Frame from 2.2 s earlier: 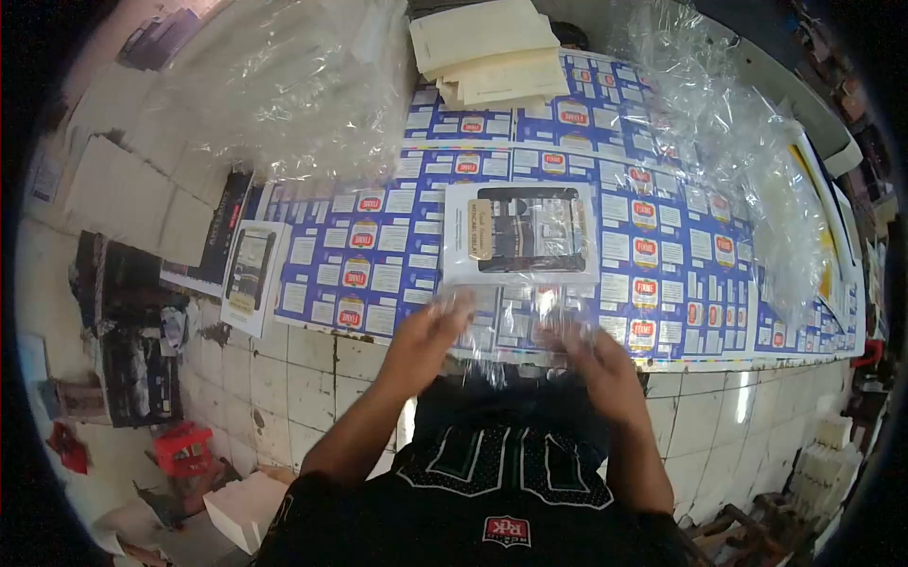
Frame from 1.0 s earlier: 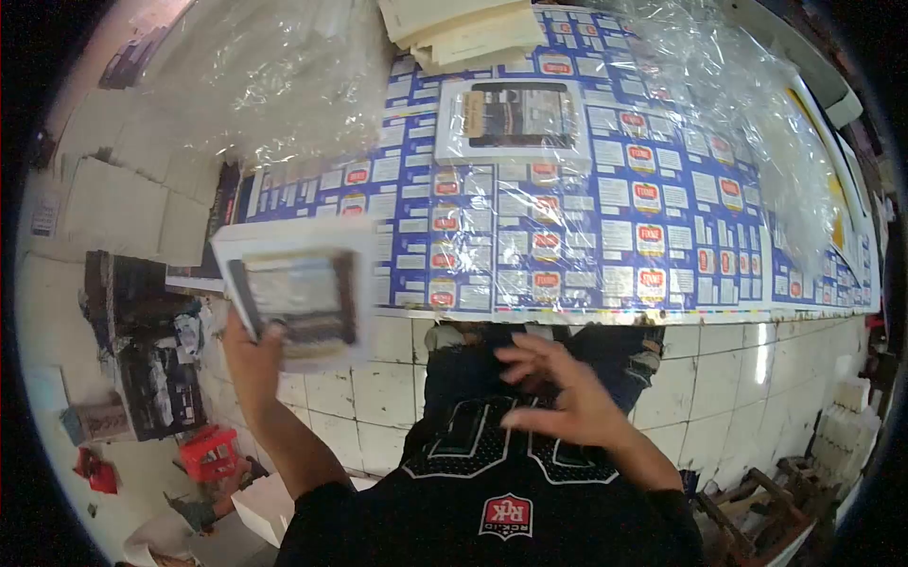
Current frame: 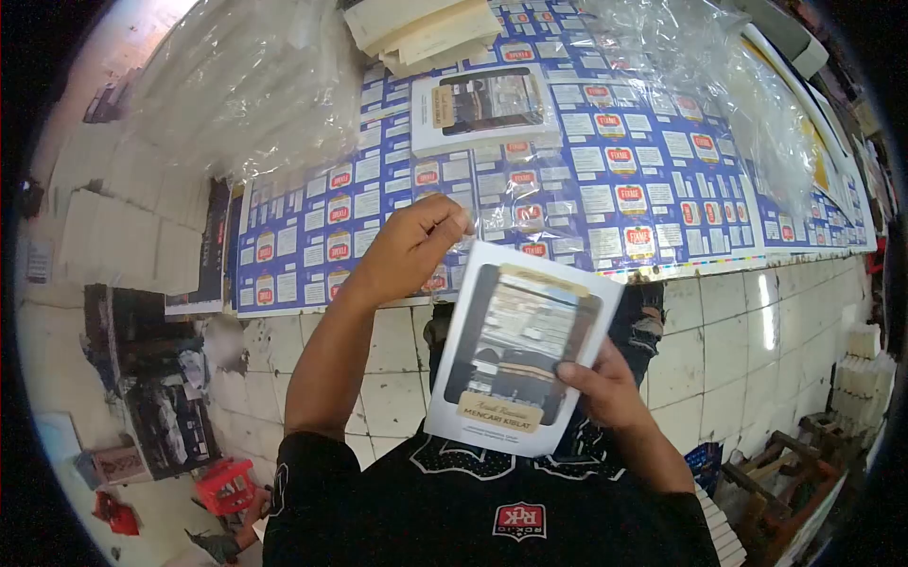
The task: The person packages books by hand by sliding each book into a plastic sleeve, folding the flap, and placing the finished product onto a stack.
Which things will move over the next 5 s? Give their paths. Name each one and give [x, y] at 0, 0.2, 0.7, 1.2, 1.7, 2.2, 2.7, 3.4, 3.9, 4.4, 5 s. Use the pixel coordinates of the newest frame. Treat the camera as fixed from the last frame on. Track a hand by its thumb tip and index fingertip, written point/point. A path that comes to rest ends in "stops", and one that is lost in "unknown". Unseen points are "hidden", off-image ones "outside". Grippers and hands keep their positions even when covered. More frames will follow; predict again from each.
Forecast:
white book with dark cover picture: [482, 106] [482, 106] [482, 106] [482, 106] [482, 106] [483, 110] [483, 110] [480, 117] [493, 324] hidden hidden
white book with dark cover picture: [522, 347] [515, 335] [541, 317] [543, 301] [547, 301] [512, 252] [507, 241] [496, 217] [280, 90] hidden [101, 75]
clear plastic sleeve: [504, 177] [500, 176] [494, 188] [495, 185] [494, 188] [496, 179] [496, 177] [491, 191] [392, 80] hidden [148, 74]
left hand: [461, 214]/[464, 229] [462, 243]/[457, 229] [434, 257]/[429, 277] [441, 262]/[436, 267] [452, 284]/[436, 261] [463, 285]/[447, 263] [458, 322]/[416, 273] [415, 301]/[416, 294] unknown
right hand: [561, 365]/[556, 320] [555, 349]/[555, 313] [580, 333]/[579, 306] [580, 320]/[581, 294] [578, 317]/[583, 294] [546, 332]/[551, 319] [587, 294]/[614, 235] [617, 283]/[612, 271] unknown

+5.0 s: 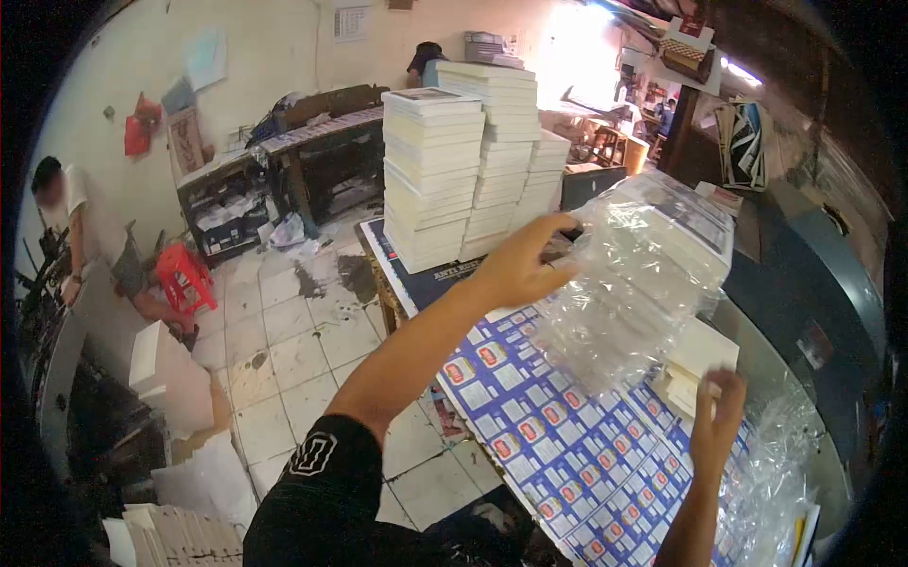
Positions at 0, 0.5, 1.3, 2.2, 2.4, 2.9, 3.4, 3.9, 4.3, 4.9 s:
tall stack of unwrapped books: [431, 177] [431, 177] [424, 163] [448, 197] [465, 221] [459, 231] [423, 234] [408, 236] [397, 230] [443, 234]
stack of plastic-wrapped books: [641, 281] [641, 281] [641, 281] [641, 281] [641, 281] [641, 281] [623, 267] [598, 256] [581, 234] [589, 237]
left hand: [570, 263]/[567, 222] [372, 214]/[379, 219] [373, 208]/[383, 216] [389, 245]/[402, 251] [399, 259]/[413, 266] [403, 267]/[415, 266] [398, 280]/[403, 278] [402, 281]/[404, 279] stops
right hand: [701, 386]/[712, 371] [499, 383]/[503, 365] [412, 250]/[449, 245] [394, 323]/[456, 318] [407, 347]/[472, 342] [595, 389]/[604, 385] [656, 333]/[644, 322] [642, 317]/[636, 311] [620, 290]/[623, 297] [579, 340]/[596, 334]

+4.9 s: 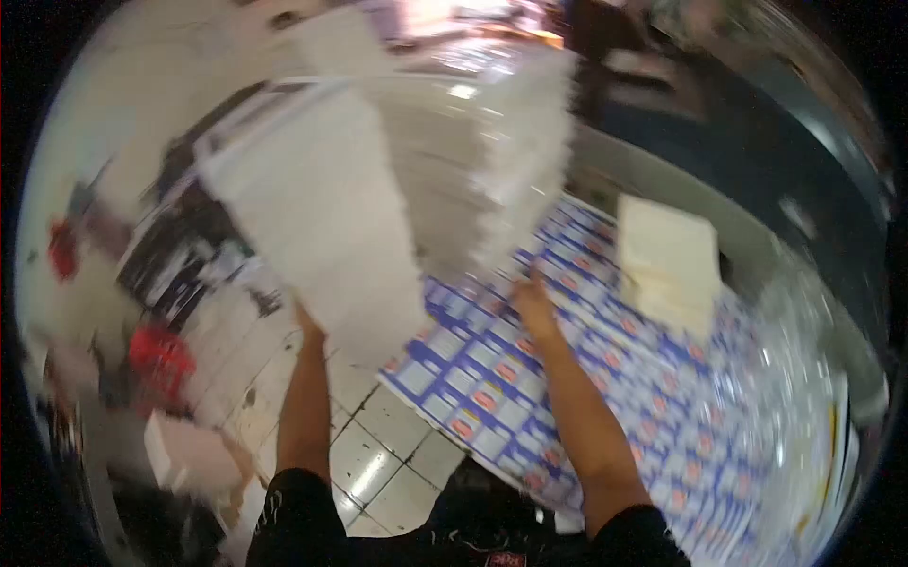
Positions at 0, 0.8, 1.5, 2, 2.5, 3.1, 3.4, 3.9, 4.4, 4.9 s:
tall stack of unwrapped books: [326, 215] [339, 248] stops
clear plastic sleeve: hidden [769, 387] [672, 443] [631, 429] [623, 445] [623, 445] [629, 440] [627, 444] [635, 443] [616, 431]
white book with dark cover picture: hidden hidden hidden hidden [308, 126] [662, 553] [659, 557] [613, 562] [608, 552] [615, 538]
left hand: [309, 282]/[313, 278] [638, 477]/[653, 450] [637, 452]/[632, 446] [609, 422]/[604, 414] [298, 174]/[276, 112] outside/[633, 561] [607, 496]/[609, 482] [621, 487]/[618, 484] [613, 506]/[619, 498] [598, 488]/[589, 492]
right hand: [505, 280]/[530, 261] [710, 419]/[739, 406] [672, 493]/[705, 459] [613, 501]/[635, 480] [644, 534]/[700, 475] outside/[686, 553] outside/[679, 558] outside/[640, 557] outside/[641, 543] [636, 549]/[645, 529]

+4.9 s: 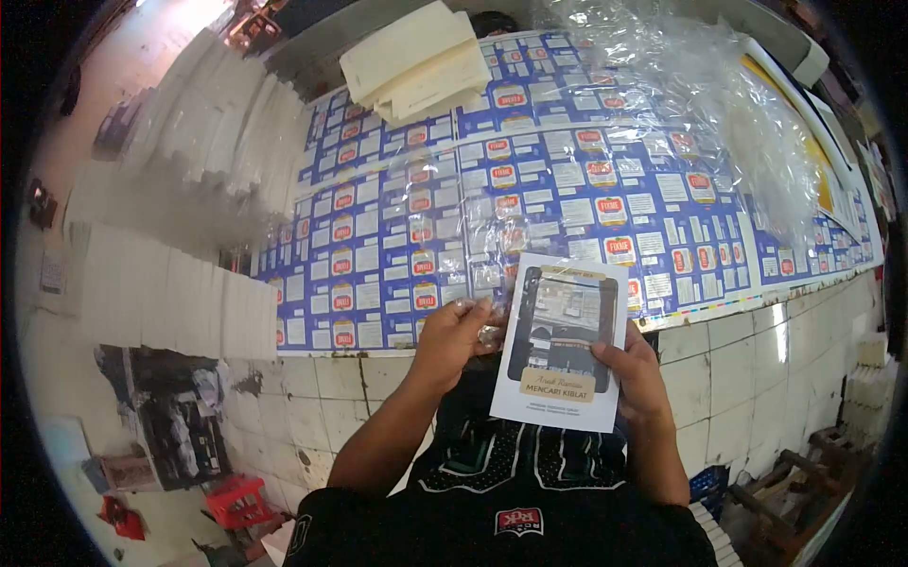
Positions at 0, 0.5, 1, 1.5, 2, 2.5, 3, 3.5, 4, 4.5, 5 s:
clear plastic sleeve: [461, 234] [454, 258] [458, 257] [475, 282] [495, 308] [493, 273] [490, 257] [489, 222] [486, 221] [486, 221] [503, 227]
white book with dark cover picture: [563, 342] [563, 319] [551, 317] [513, 399] [511, 395] [511, 334] [485, 210] [475, 152] [479, 158] stops
white book with dark cover picture: hidden hidden hidden hidden hidden hidden hidden hidden [96, 281] [492, 315] [636, 380]
left hand: [483, 302]/[493, 311] [467, 333]/[470, 332] [489, 350]/[487, 334] [447, 381]/[456, 362] [448, 420]/[456, 402] [438, 335]/[454, 331] [434, 334]/[444, 330] [447, 303]/[453, 293] [97, 305]/[79, 297] [380, 408]/[379, 404] [503, 311]/[502, 300]
right hand: [598, 341]/[599, 309] [594, 328]/[605, 306] [579, 330]/[595, 309] [576, 367]/[583, 334] [562, 419]/[567, 397] [566, 332]/[563, 320] [569, 308]/[564, 315] [572, 269]/[575, 271] [583, 301]/[597, 270] [650, 331]/[566, 279] [664, 409]/[665, 365]

